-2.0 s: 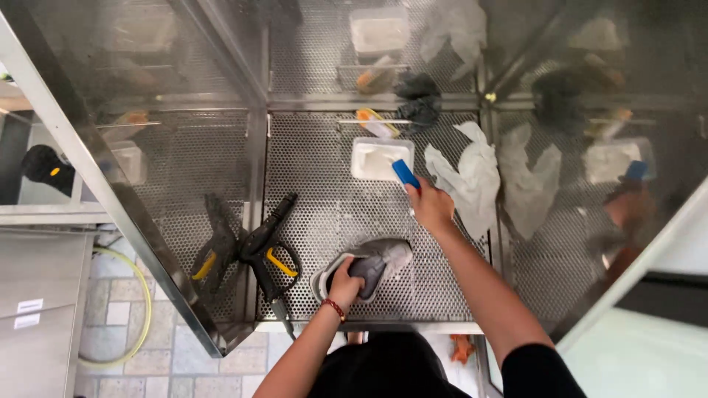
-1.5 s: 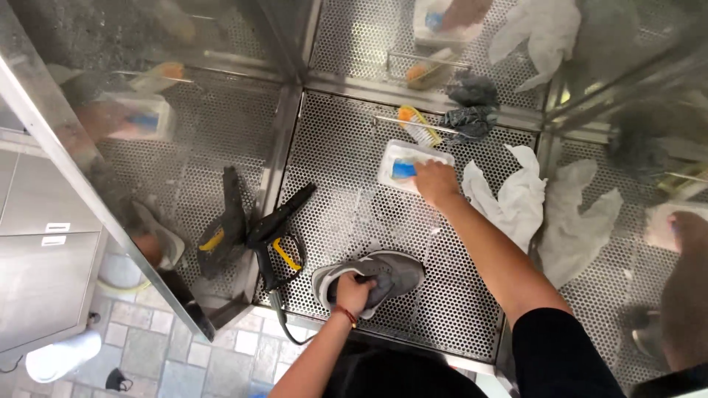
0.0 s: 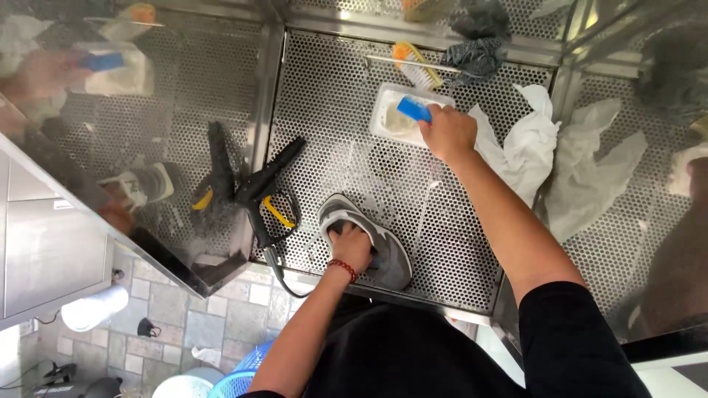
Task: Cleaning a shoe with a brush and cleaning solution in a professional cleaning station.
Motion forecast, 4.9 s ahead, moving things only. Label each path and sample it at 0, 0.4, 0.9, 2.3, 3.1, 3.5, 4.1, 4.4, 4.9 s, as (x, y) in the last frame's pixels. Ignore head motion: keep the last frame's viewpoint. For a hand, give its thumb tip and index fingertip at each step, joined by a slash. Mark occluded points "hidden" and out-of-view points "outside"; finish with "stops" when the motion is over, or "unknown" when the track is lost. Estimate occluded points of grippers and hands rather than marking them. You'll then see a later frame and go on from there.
gray and white sneaker: (367, 241) (368, 240) (364, 234) (332, 233) (339, 232) stops
blue scrub brush: (415, 109) (409, 104) (427, 101) (347, 244) (377, 228) (354, 234) (352, 225) (355, 222) (348, 240)
left hand: (370, 256)/(370, 242) (373, 234)/(368, 235) (351, 220)/(349, 232) (314, 240)/(325, 241) (321, 248)/(326, 249) (322, 249)/(333, 241) (319, 244)/(331, 239) (321, 248)/(329, 246) (319, 249)/(328, 238)
right hand: (421, 124)/(432, 114) (414, 122)/(425, 113) (429, 120)/(441, 110) (349, 257)/(355, 236) (372, 245)/(383, 224) (357, 251)/(367, 232) (354, 246)/(359, 225) (352, 246)/(357, 223) (360, 250)/(365, 244)

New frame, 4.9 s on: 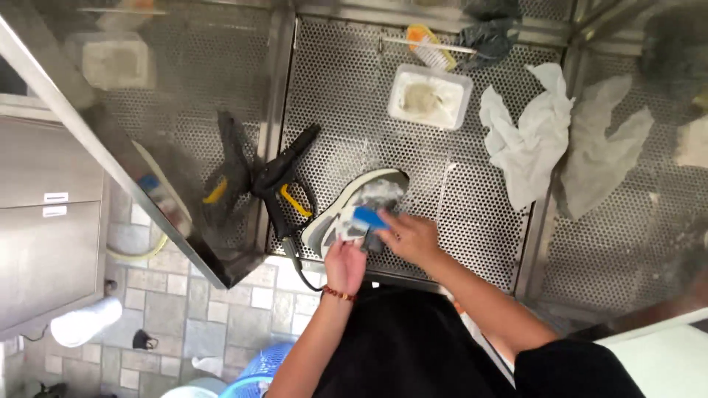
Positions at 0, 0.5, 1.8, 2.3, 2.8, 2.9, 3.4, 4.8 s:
gray and white sneaker: (356, 208) (350, 200) (358, 191) (360, 193) (360, 195) (363, 194) stops
blue scrub brush: (371, 218) (393, 192) (373, 208) (384, 168) (392, 160) (404, 165) (391, 225) (396, 177)
left hand: (339, 229)/(348, 217) (349, 208)/(345, 206) (360, 196)/(363, 192) (363, 198)/(364, 194) (362, 198)/(363, 193) (363, 199)/(364, 194) (379, 226)/(373, 207) (375, 221)/(372, 196)
right hand: (384, 227)/(388, 221) (388, 208)/(401, 190) (377, 219)/(386, 200) (384, 189)/(392, 174) (392, 180)/(400, 166) (402, 188)/(412, 172) (397, 239)/(401, 220) (397, 197)/(403, 179)

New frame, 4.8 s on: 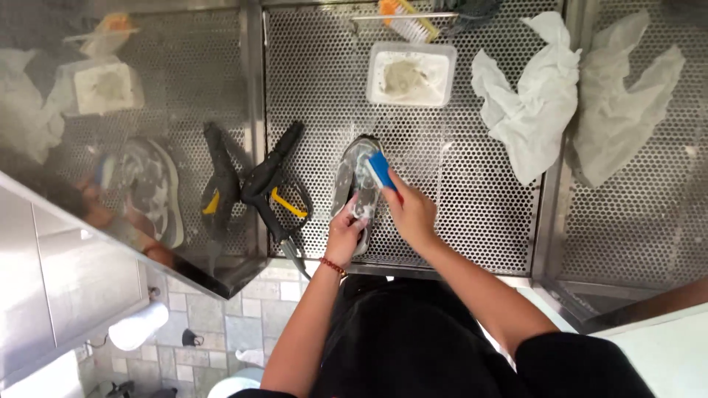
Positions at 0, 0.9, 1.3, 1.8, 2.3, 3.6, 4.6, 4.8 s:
gray and white sneaker: (357, 191) (370, 193) (375, 188) (370, 192) (367, 196) (370, 202) (339, 212) (329, 204)
blue scrub brush: (381, 171) (403, 124) (414, 168) (400, 150) (377, 119) (414, 176) (403, 69) (407, 55)
left hand: (367, 219)/(362, 193) (376, 226)/(374, 198) (391, 208)/(382, 189) (382, 211)/(382, 189) (380, 208)/(381, 190) (348, 180)/(351, 177) (321, 232)/(313, 175) (314, 225)/(293, 181)
right hand: (383, 193)/(388, 173) (402, 155)/(408, 134) (410, 191)/(424, 170) (401, 170)/(409, 148) (384, 144)/(387, 122) (418, 186)/(423, 182) (409, 84)/(423, 67) (414, 78)/(428, 61)

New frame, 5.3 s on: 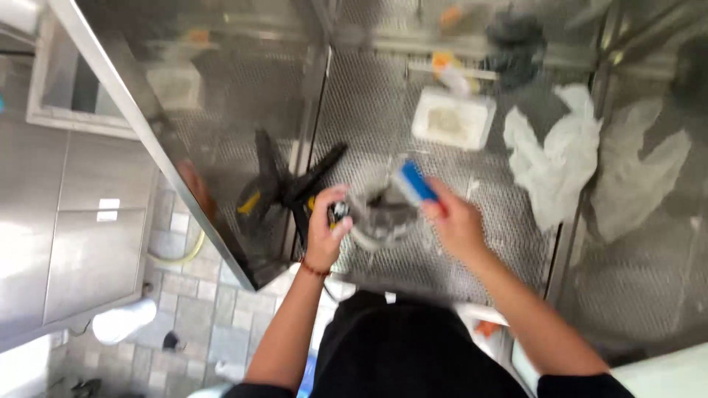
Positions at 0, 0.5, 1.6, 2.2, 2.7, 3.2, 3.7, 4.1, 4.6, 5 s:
gray and white sneaker: (376, 212) (375, 219) (387, 206) (390, 220) (384, 229) (383, 235) (392, 242) (406, 246) (414, 244) (395, 241)
blue scrub brush: (416, 184) (383, 229) (360, 198) (380, 225) (370, 216) (379, 207) (398, 221) (376, 229) (416, 211) (405, 211)
left hand: (353, 220)/(346, 196) (339, 205)/(343, 192) (343, 197)/(345, 181) (345, 209)/(347, 199) (343, 230)/(338, 210) (357, 244)/(346, 220) (368, 250)/(358, 190) (379, 263)/(374, 185) (379, 255)/(380, 191) (366, 242)/(371, 220)
right hand: (425, 197)/(428, 176) (381, 242)/(389, 219) (373, 233)/(385, 210) (384, 249)/(393, 225) (376, 237)/(379, 216) (384, 234)/(384, 215) (399, 241)/(394, 223) (403, 241)/(399, 225) (418, 227)/(414, 217) (417, 233)/(413, 220)

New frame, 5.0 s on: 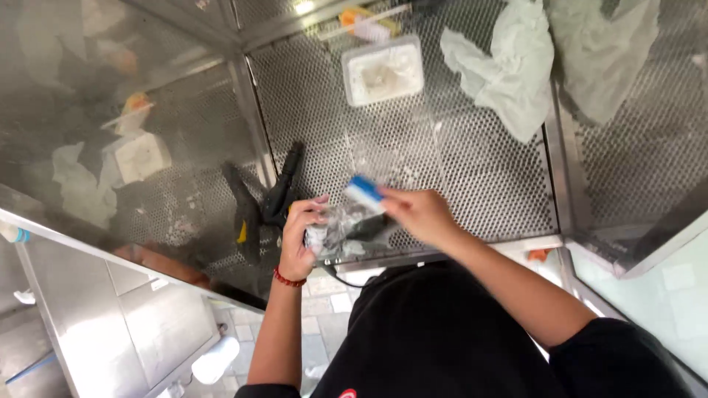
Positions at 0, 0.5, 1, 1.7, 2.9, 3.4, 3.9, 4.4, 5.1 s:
gray and white sneaker: (352, 231) (354, 234) (358, 195) (384, 196) (343, 202) (352, 198) (335, 193) (318, 211) (327, 209)
blue scrub brush: (367, 192) (397, 198) (443, 181) (447, 190) (343, 208) (346, 212) (308, 207) (312, 210) (349, 209)
left hand: (323, 244)/(325, 220) (327, 242)/(320, 232) (301, 209)/(303, 203) (395, 185)/(394, 182) (318, 218)/(333, 196) (325, 220)/(340, 201) (307, 211)/(325, 193) (300, 214)/(313, 193) (298, 219)/(318, 197)
right hand: (385, 209)/(380, 197) (404, 204)/(402, 196) (445, 197)/(440, 207) (447, 205)/(452, 197) (354, 227)/(351, 206) (356, 235)/(349, 214) (335, 223)/(325, 207) (319, 224)/(325, 198) (354, 200)/(379, 213)

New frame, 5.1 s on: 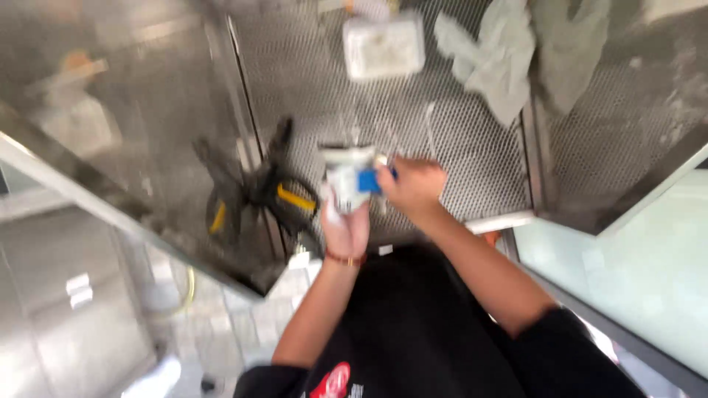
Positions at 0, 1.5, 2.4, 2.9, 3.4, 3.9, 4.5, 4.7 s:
gray and white sneaker: (350, 179) (352, 179) (351, 181) (361, 184) (359, 215) (361, 231) (339, 256) (338, 256)
blue scrub brush: (373, 179) (382, 174) (359, 181) (413, 77) (383, 32) (375, 211) (332, 244) (337, 235)
left hand: (319, 189)/(339, 167) (328, 191)/(343, 169) (334, 191)/(346, 168) (344, 203)/(346, 180) (331, 210)/(345, 199) (348, 208)/(360, 213) (318, 234)/(329, 237) (315, 235)/(325, 237)
right hand: (380, 169)/(404, 183) (380, 169)/(398, 178) (375, 164)/(395, 174) (413, 89)/(423, 70) (393, 46)/(398, 29) (374, 196)/(387, 185) (341, 227)/(363, 219) (336, 228)/(357, 219)

